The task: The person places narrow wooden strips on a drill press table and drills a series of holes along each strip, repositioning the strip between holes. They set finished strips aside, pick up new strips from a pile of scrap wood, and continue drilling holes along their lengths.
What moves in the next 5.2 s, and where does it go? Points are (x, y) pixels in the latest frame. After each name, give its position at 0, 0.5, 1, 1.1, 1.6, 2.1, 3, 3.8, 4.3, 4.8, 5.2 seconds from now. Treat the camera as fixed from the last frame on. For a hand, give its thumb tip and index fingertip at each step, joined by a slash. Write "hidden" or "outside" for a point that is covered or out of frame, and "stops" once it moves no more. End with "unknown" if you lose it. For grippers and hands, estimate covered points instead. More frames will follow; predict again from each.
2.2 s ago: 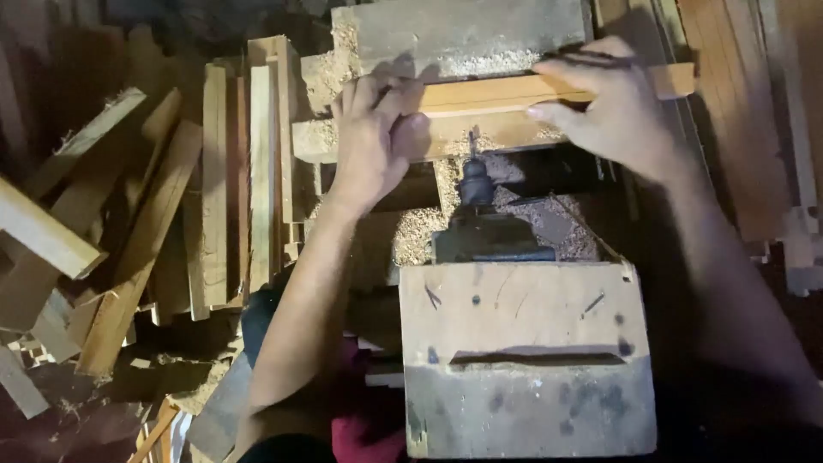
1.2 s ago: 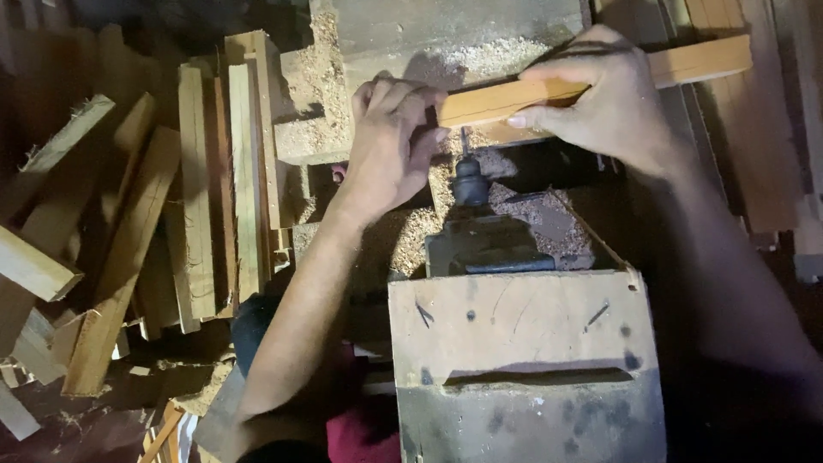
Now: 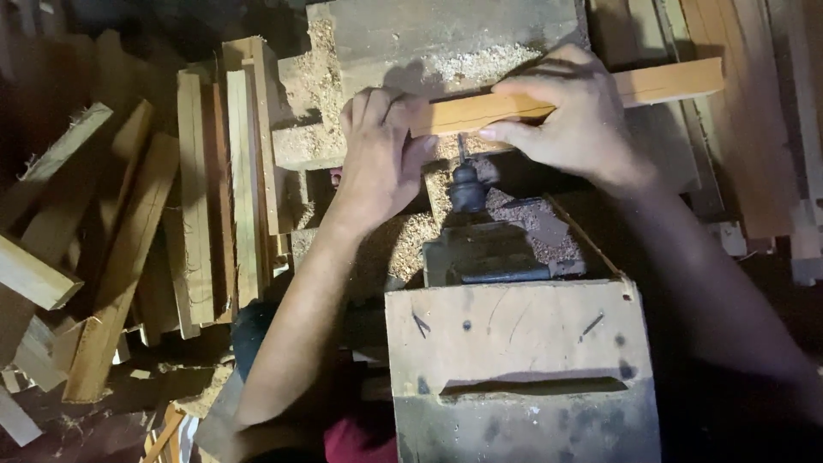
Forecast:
orange wooden strip: (566, 99) (562, 105) (545, 97) (540, 100) (536, 104) (535, 101) (514, 105) (489, 107) (479, 111) (469, 105) (464, 111)
left hand: (433, 140)/(420, 111) (425, 148)/(419, 116) (411, 141)/(397, 119) (408, 144)/(394, 126) (395, 152)/(393, 120) (407, 141)/(413, 112) (420, 146)/(404, 115) (421, 135)/(401, 110) (420, 140)/(399, 108) (399, 159)/(394, 106) (426, 133)/(403, 106)
right hand: (487, 131)/(499, 88) (484, 138)/(495, 96) (513, 129)/(522, 77) (513, 130)/(524, 79) (500, 130)/(521, 85) (505, 128)/(516, 84) (497, 133)/(514, 85) (511, 128)/(525, 77) (506, 130)/(522, 81) (512, 123)/(524, 74) (510, 130)/(524, 81)

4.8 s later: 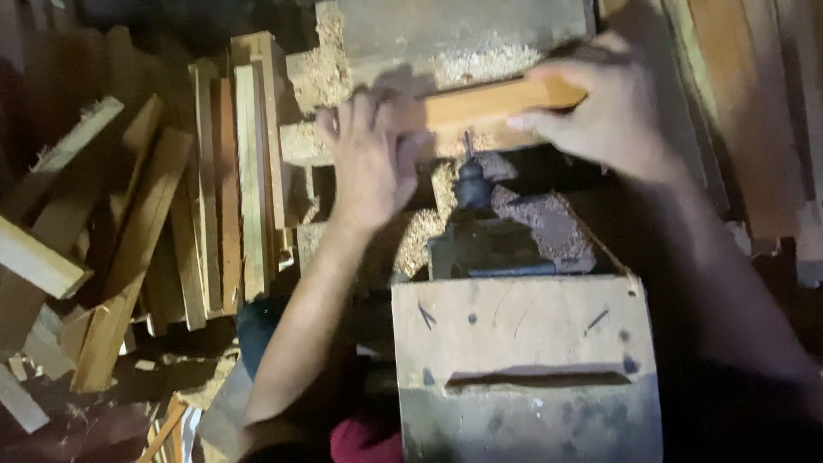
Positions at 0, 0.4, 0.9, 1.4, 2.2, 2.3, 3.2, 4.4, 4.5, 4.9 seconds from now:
orange wooden strip: (476, 104) (471, 110) (472, 114) (463, 110) (442, 119) (442, 120) (416, 117) (394, 119) stops
left hand: (405, 157)/(401, 105) (433, 132)/(411, 104) (428, 138)/(412, 105) (436, 141)/(426, 104) (438, 134)/(416, 105) (437, 142)/(413, 101) (435, 132)/(411, 105) (446, 135)/(417, 103) (443, 128)/(412, 105) (435, 133)/(411, 105)
right hand: (519, 122)/(531, 74) (516, 130)/(531, 81) (512, 130)/(530, 85) (507, 126)/(527, 79) (502, 132)/(515, 88) (502, 133)/(514, 90) (493, 127)/(508, 85) (489, 128)/(499, 89) stops

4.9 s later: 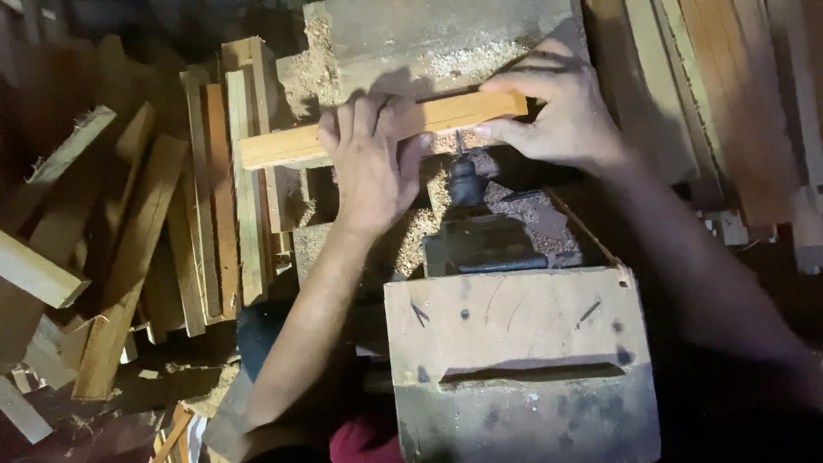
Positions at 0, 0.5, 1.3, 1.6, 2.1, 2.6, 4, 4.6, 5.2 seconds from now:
orange wooden strip: (383, 126) (377, 124) (359, 134) (359, 138) (341, 134) (337, 136) (406, 109) outside (763, 124)
left hand: (426, 134)/(401, 106) (424, 125)/(397, 99) (423, 135)/(407, 101) (423, 141)/(405, 106) (416, 140)/(408, 102) (427, 132)/(403, 102) (349, 134)/(323, 108) (606, 82)/outside (805, 140)/outside
right hand: (477, 127)/(486, 88) (482, 110)/(487, 73) (475, 129)/(478, 88) (476, 134)/(481, 94) (479, 121)/(473, 88) (475, 125)/(471, 89) (500, 112)/(510, 33) (730, 77)/(742, 57) (795, 78)/(783, 117)

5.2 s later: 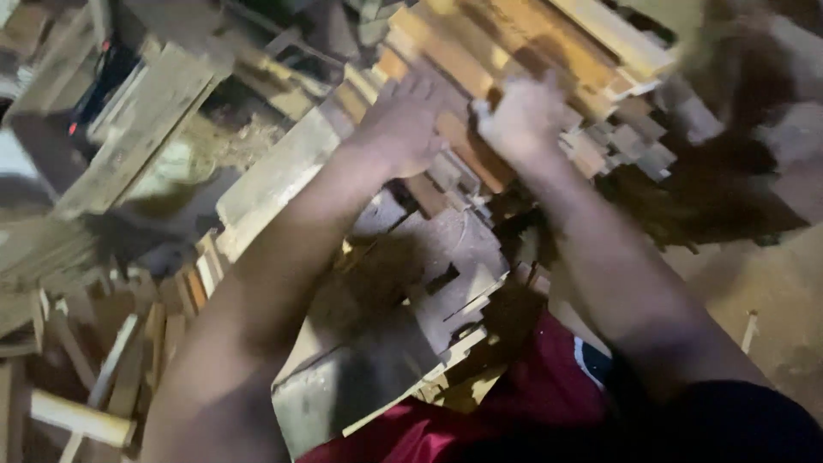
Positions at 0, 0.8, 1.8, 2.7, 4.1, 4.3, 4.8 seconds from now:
cream and yellow wooden strip: (80, 419) (80, 419) (117, 392) (194, 325) stops
pale wooden strip with frayed edge: (103, 379) (103, 379) (103, 379) (103, 379) (119, 410) (132, 403) (182, 362)
left hand: (449, 144)/(446, 84) (205, 307)/(191, 293) (188, 396)/(191, 409) (202, 380)/(187, 386) (144, 408)/(89, 404) (120, 388)/(106, 407) (196, 356)/(156, 383)
right hand: (474, 95)/(500, 112) (315, 220)/(304, 193) (265, 277)/(244, 264) (217, 353)/(202, 329) (216, 364)/(207, 342) (215, 365)/(207, 344) (208, 369)/(203, 348)

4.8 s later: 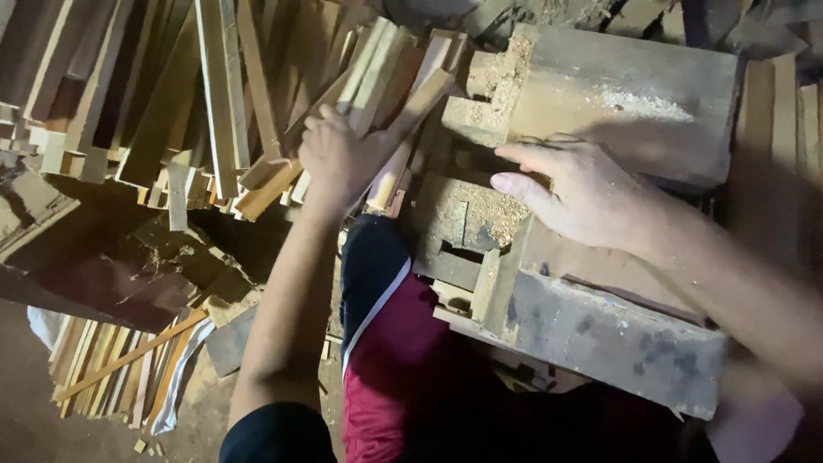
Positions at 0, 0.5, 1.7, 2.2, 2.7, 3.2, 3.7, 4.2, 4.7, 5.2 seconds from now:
pale wooden strip with pencil line: (350, 96) (586, 54) (751, 133) (751, 134) (745, 138) (739, 132) (732, 134) (715, 127) (712, 128) (704, 130)
pale wooden strip with frayed edge: (358, 113) (348, 127) stops
left hand: (393, 127)/(325, 106) (451, 140)/(445, 124) (594, 139)/(601, 120) (599, 138)/(605, 126) (595, 141)/(605, 127) (593, 139)/(589, 122) (579, 144)/(576, 126) (551, 142)/(577, 119) (578, 137)/(574, 122) (567, 137)/(573, 128)
right hand: (500, 179)/(490, 149) (565, 138)/(553, 71) (645, 150)/(660, 127) (646, 152)/(665, 128) (646, 156)/(661, 135) (637, 147)/(652, 126) (638, 152)/(656, 133) stops

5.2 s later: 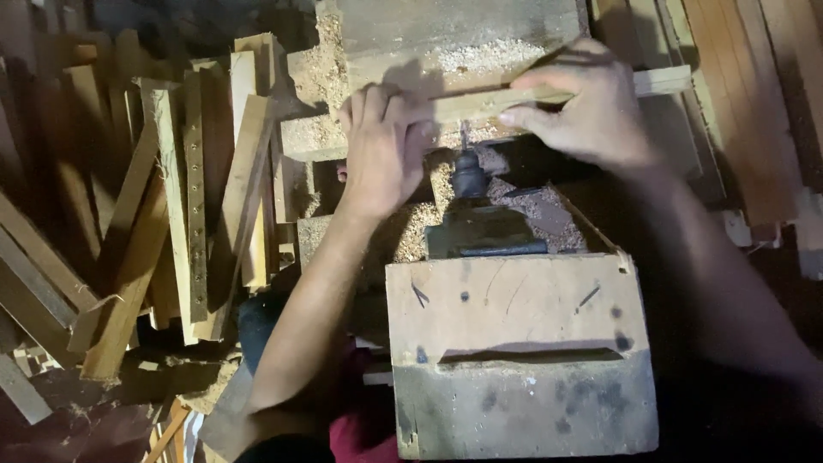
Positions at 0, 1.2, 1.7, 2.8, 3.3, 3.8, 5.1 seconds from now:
pale wooden strip with pencil line: (538, 96) (512, 107) (498, 100) (476, 105) (463, 103) (426, 111) (419, 121)
left hand: (420, 126)/(419, 115) (419, 140)/(419, 115) (418, 147)/(409, 106) (433, 123)/(417, 107) (414, 134)/(424, 92) (429, 124)/(409, 108) (424, 143)/(419, 110)

